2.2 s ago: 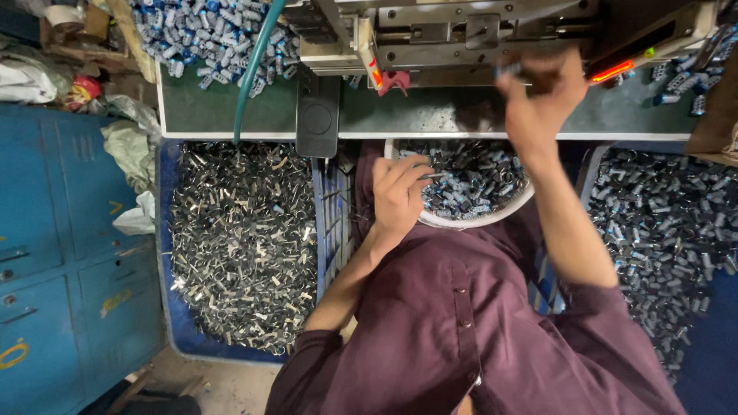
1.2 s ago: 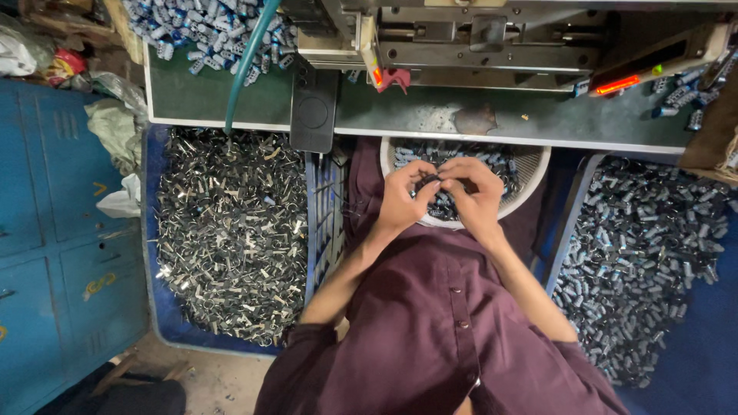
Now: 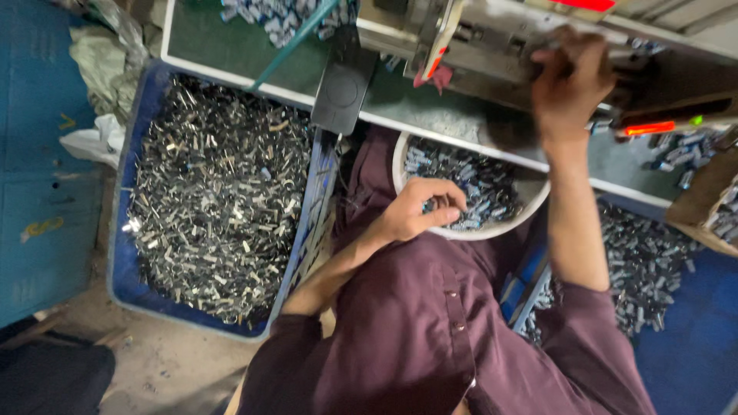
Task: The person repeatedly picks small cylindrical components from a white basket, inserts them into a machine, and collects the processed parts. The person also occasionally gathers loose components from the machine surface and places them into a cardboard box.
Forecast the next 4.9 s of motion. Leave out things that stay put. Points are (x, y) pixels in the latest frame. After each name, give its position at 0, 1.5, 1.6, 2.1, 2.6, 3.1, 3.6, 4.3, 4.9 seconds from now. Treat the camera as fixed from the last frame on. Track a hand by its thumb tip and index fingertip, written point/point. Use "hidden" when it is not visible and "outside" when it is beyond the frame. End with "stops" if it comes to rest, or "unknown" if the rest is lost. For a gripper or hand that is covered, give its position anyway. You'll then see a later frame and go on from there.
left hand: (458, 214)/(465, 207) outside outside outside outside outside outside outside outside
right hand: (563, 47)/(567, 39) (479, 202)/(482, 190) (480, 203)/(485, 187) (496, 191)/(501, 187) (521, 181)/(522, 176) (523, 181)/(522, 173) (533, 178)/(536, 169) (511, 185)/(515, 169) (495, 181)/(501, 175)

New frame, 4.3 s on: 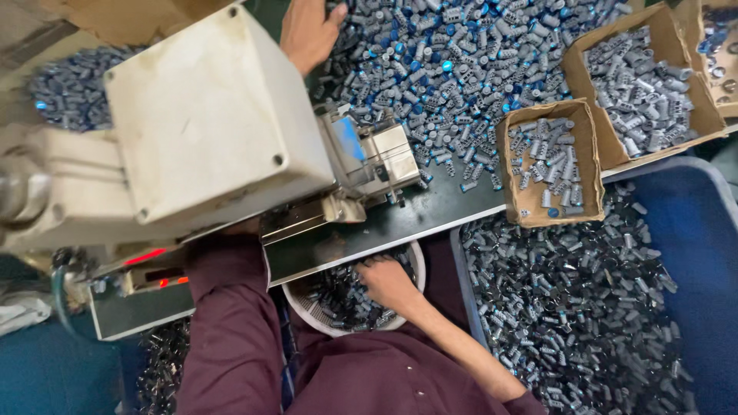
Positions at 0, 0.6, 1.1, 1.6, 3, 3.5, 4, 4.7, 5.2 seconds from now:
grey cylindrical component with blue cap: hidden hidden hidden hidden (241, 240) (228, 250) (228, 262) hidden hidden
left hand: (343, 10)/outside (368, 74)/(373, 61) (389, 73)/(385, 70) (380, 78)/(378, 70) (244, 246)/(218, 226) (226, 254)/(223, 239) (223, 268)/(218, 265) (225, 217)/(205, 208) (342, 305)/(335, 288)
right hand: (365, 283)/(359, 270) (354, 287)/(356, 279) (358, 284)/(357, 276) (358, 284)/(356, 276) (361, 296)/(353, 291) (367, 288)/(357, 287) (366, 283)/(356, 283) (365, 308)/(355, 288) (368, 291)/(366, 281)

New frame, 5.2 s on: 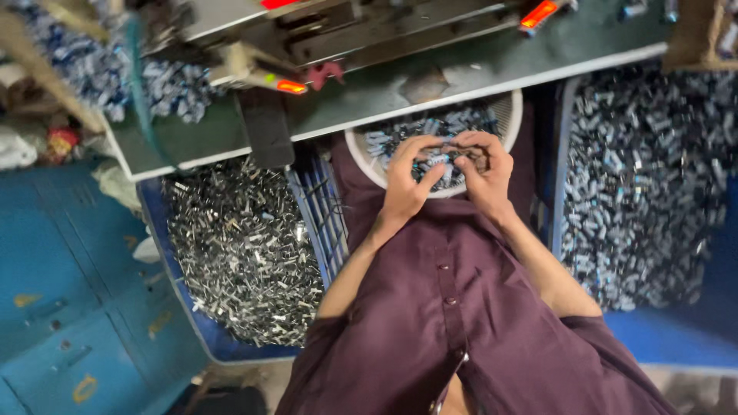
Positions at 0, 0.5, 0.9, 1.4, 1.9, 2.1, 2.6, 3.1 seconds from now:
grey cylindrical component with blue cap: hidden (445, 154) (440, 152) (446, 97) hidden hidden hidden hidden
grey cylindrical component with blue cap: hidden hidden hidden hidden hidden hidden (421, 151) (440, 115)
small black inserts with metal strips: hidden hidden hidden (386, 160) (365, 187) (358, 177) hidden hidden
left hand: (440, 170)/(436, 149) (443, 174)/(432, 159) (418, 164)/(424, 154) (390, 158)/(390, 155) (351, 167)/(371, 179) (350, 161)/(364, 171) (397, 162)/(395, 154) (247, 227)/(316, 235)
right hand: (457, 160)/(463, 147) (452, 163)/(434, 156) (448, 152)/(460, 140) (446, 95)/(466, 83) unknown

